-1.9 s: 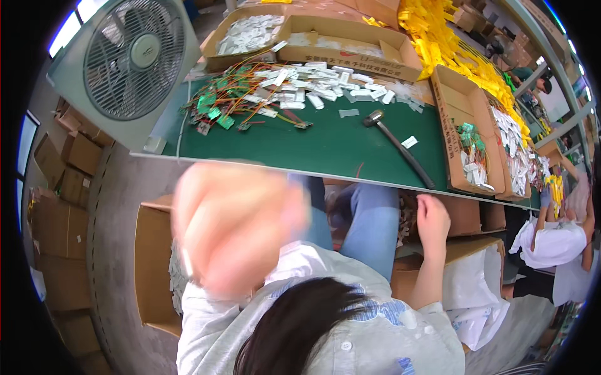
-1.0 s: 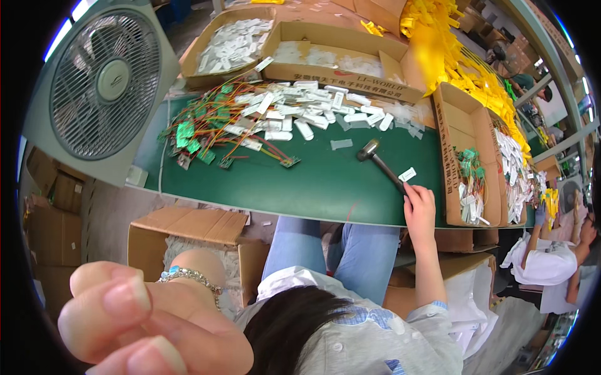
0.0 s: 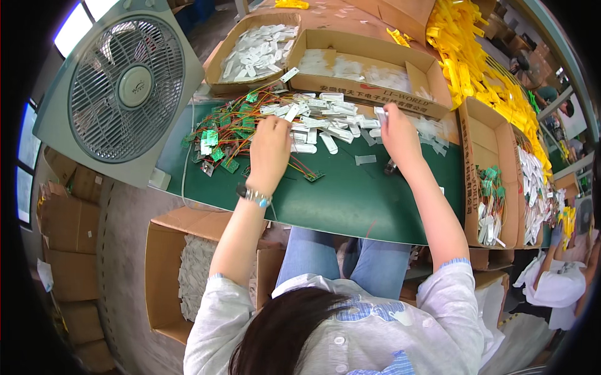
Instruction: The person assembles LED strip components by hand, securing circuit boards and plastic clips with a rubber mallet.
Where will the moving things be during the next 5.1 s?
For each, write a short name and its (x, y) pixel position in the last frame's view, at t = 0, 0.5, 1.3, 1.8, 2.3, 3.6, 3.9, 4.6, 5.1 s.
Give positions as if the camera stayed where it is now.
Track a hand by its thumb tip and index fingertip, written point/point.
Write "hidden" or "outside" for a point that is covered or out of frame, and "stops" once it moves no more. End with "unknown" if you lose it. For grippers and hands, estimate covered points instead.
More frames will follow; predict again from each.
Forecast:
green circuit board with wired LED strip: hidden (269, 131) (341, 192) (335, 191) (338, 207) (333, 197) (328, 202) (326, 199) (332, 199)
green circuit board with wired LED strip: (299, 167) (299, 167) (299, 167) (299, 167) (336, 186) (321, 155) stops
white plastic housing: (380, 115) (396, 201) (391, 209) (386, 213) (373, 224) (371, 217) stops
left hand: (287, 135)/(288, 129) (285, 133)/(281, 129) (372, 213)/(381, 208) (359, 215)/(371, 206) (321, 178)/(328, 170) (352, 224)/(357, 218) (351, 226)/(358, 221) (354, 224)/(360, 209) (358, 225)/(364, 211)
right hand: (385, 126)/(385, 112) (394, 207)/(394, 193) (394, 218)/(395, 201) (391, 224)/(386, 213) (382, 233)/(371, 224) (376, 231)/(373, 217) (377, 230)/(373, 217) (378, 228)/(372, 217) (378, 224)/(372, 217)

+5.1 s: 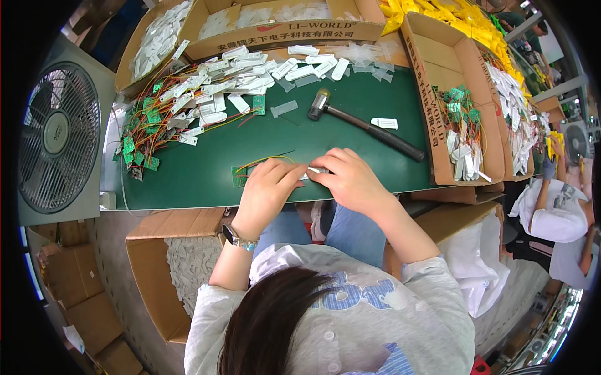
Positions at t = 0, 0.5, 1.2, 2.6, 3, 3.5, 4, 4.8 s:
black-handled mallet: (364, 125) (364, 125) (364, 125) (364, 125) (364, 125) (365, 122) (378, 158) (361, 178)
clear plastic cover: hidden hidden (345, 74) (314, 173) stops
left hand: (299, 185)/(300, 168) (302, 185)/(305, 170) (300, 188)/(304, 171) (302, 185)/(301, 157) (301, 185)/(300, 170) (302, 185)/(300, 172) (303, 185)/(302, 171) (306, 187)/(289, 157)
right hand: (322, 179)/(313, 172) (355, 60)/(352, 52) (355, 83)/(356, 81) (319, 181)/(309, 174) (320, 182)/(308, 174) (387, 147)/(394, 130) (393, 196)/(398, 182) (390, 214)/(388, 197)

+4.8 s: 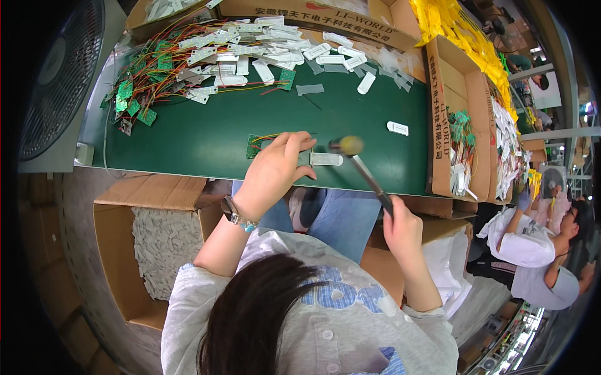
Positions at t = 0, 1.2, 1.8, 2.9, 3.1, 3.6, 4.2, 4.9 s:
black-handled mallet: (366, 173) (383, 138) stops
green circuit board with wired LED strip: (266, 141) (476, 113) hidden hidden hidden hidden hidden hidden
green circuit board with wired LED strip: (252, 88) (252, 88) (252, 88) (272, 85) (266, 98) (257, 130) (231, 137) (253, 135)
white plastic housing: hidden (359, 61) (356, 59) (337, 154) (334, 154) (332, 151) (330, 159) (323, 155)
left hand: (313, 172)/(303, 139) (249, 146)/(252, 124) (259, 143)/(268, 123) (259, 87)/(256, 82) (271, 76)/(266, 78) (236, 138)/(243, 132) (282, 133)/(278, 127) (293, 153)/(298, 149)
right hand: (384, 212)/(386, 196) (485, 145)/(490, 129) (366, 55)/(361, 48) (339, 157)/(338, 145) (335, 154)/(327, 141) (324, 164)/(328, 144) (333, 165)/(333, 154) (325, 165)/(330, 136)

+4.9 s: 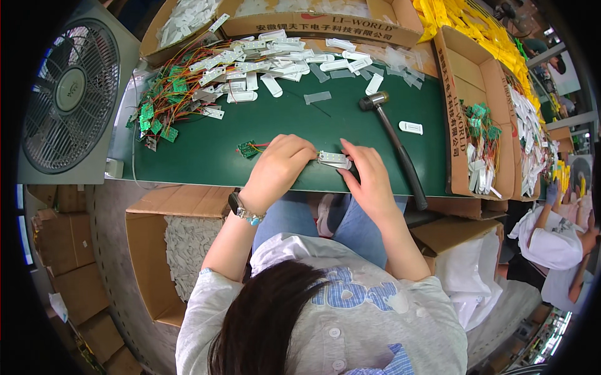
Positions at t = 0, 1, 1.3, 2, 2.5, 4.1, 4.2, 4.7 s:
clear plastic cover: hidden hidden hidden hidden hidden (343, 140) (346, 145) (329, 162)
left hand: (307, 161)/(311, 156) (308, 173)/(313, 164) (308, 174)/(312, 169) (311, 172)/(312, 159) (315, 173)/(321, 158) (320, 174)/(325, 160) (318, 172)/(324, 158) (315, 171)/(321, 145)
right hand: (340, 171)/(342, 142) (339, 179)/(332, 168) (337, 180)/(332, 167) (340, 176)/(332, 167) (340, 175)/(332, 166) (358, 160)/(349, 140) (359, 159)/(352, 141) (343, 175)/(331, 163)

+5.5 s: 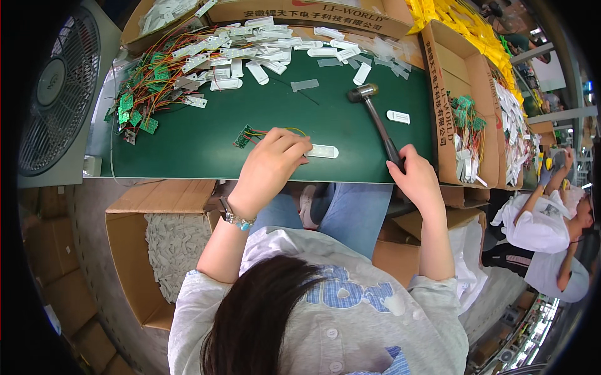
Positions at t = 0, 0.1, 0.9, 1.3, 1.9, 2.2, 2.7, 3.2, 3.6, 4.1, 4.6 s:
black-handled mallet: (384, 135) (384, 141) (405, 175) (358, 169) (371, 130) stops
green circuit board with wired LED strip: (261, 134) (261, 133) (261, 133) (259, 135) (263, 137) (312, 104) (468, 126) hidden hidden hidden hidden
white plastic housing: (322, 151) (323, 150) (323, 150) (322, 153) (319, 154) (326, 117) (470, 155) hidden hidden hidden hidden
white plastic housing: (322, 52) (322, 52) (322, 52) (322, 52) (322, 52) (322, 52) (322, 52) (319, 53) (325, 87) (329, 138) (328, 137)
left hand: (304, 161)/(307, 148) (304, 160)/(308, 147) (305, 160)/(309, 146) (307, 161)/(294, 137) (296, 158)/(301, 142) (288, 136)/(303, 123) (286, 364)/outside (271, 143)/(282, 119) (274, 145)/(279, 123) (193, 23)/(188, 17) (189, 21)/(185, 21)
right hand: (390, 166)/(403, 161) (390, 169)/(404, 162) (399, 221)/(402, 210) (383, 216)/(388, 202) (320, 169)/(321, 140) (337, 133)/(335, 108) (471, 146)/(477, 139) (329, 60)/(328, 52) (326, 87)/(324, 69) (328, 147)/(334, 134) (373, 56)/(374, 51)

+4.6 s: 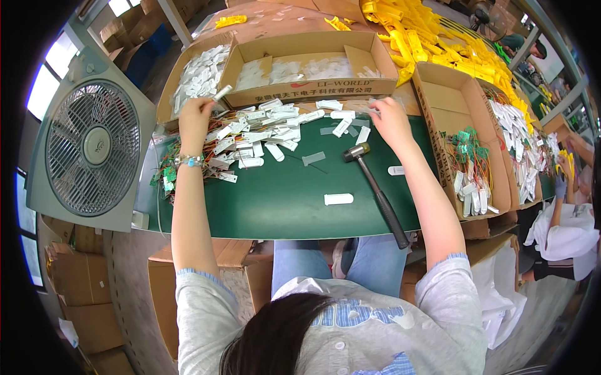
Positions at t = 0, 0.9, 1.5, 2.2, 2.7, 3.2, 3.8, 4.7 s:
green circuit board with wired LED strip: (208, 103) (278, 194) (284, 199) (283, 201) (277, 209) (284, 212) (284, 206) (283, 201)
white plastic housing: (338, 199) (338, 199) (336, 209) stops
clear plastic cover: (370, 110) (395, 184) stops
left hand: (214, 103)/(211, 102) (303, 208)/(317, 191) (323, 217)/(334, 203) (316, 219)/(318, 210) (309, 218)/(315, 208) (314, 227)/(317, 221) (315, 222)/(317, 208) (318, 220)/(322, 208)
right hand: (373, 116)/(374, 111) (390, 191)/(391, 179) (345, 216)/(341, 199) (346, 220)/(333, 210) (342, 224)/(330, 212) (340, 226)/(330, 213) (341, 224)/(329, 214) (393, 194)/(389, 187)

